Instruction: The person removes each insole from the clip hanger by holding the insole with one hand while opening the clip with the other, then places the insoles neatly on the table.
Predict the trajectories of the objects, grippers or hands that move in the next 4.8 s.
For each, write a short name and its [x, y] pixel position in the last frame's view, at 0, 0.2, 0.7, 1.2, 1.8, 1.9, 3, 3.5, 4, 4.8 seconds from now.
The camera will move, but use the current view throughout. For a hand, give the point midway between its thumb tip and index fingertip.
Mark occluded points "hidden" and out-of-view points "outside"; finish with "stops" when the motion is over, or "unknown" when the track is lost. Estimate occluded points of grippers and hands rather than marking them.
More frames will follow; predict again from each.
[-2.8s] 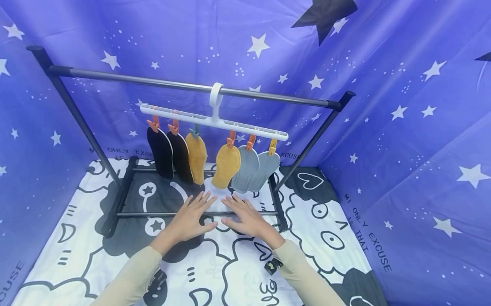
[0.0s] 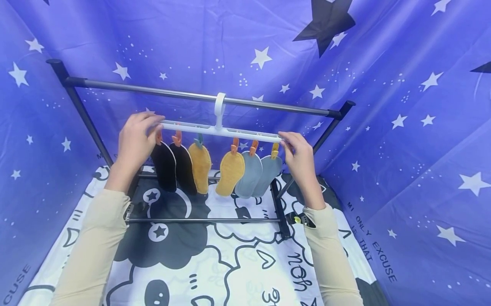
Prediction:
white clip hanger: [219, 131] [217, 130] [207, 130] stops
gray insole: [268, 173] [266, 173] [259, 172] [260, 171] [259, 170] [260, 170] [260, 171] [259, 172] [257, 173] [258, 177]
gray insole: [249, 174] [247, 173] [239, 173] [240, 173] [243, 171] [243, 171] [245, 190] stops
left hand: [167, 121] [164, 121] [154, 120] [155, 120] [164, 111] [173, 112] [258, 151] [266, 146] [270, 143] [272, 147]
right hand: [287, 137] [284, 136] [275, 135] [276, 134] [281, 132] [282, 132] [277, 162] [272, 172] [270, 175] [269, 179]

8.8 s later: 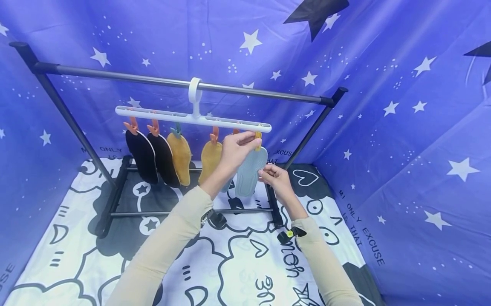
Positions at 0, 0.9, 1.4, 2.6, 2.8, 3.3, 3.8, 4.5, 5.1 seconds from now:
gray insole: [251, 171] [250, 172] [251, 172] [252, 176] [254, 175] [258, 174] [265, 171] [286, 167] [302, 168]
right hand: [266, 172] [265, 172] [265, 172] [268, 175] [268, 175] [273, 174] [281, 170] [300, 163] [316, 167]

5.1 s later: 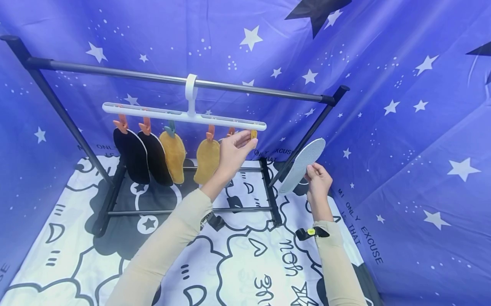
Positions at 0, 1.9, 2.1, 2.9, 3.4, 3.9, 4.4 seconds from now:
gray insole: [302, 167] [291, 208] [291, 209] [291, 214] stops
right hand: [316, 166] [305, 202] [305, 204] [303, 208] stops

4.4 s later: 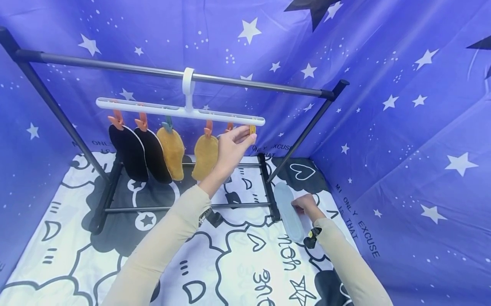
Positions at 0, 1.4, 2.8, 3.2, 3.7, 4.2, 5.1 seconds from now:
gray insole: [288, 212] [290, 214] [292, 214] [291, 214] [292, 216] [295, 200] [295, 200]
left hand: [260, 130] [261, 130] [262, 131] [254, 131] [232, 126] [234, 129] [237, 127]
right hand: [301, 206] [301, 206] [300, 206] [301, 206] [302, 204] [290, 177] [249, 158]

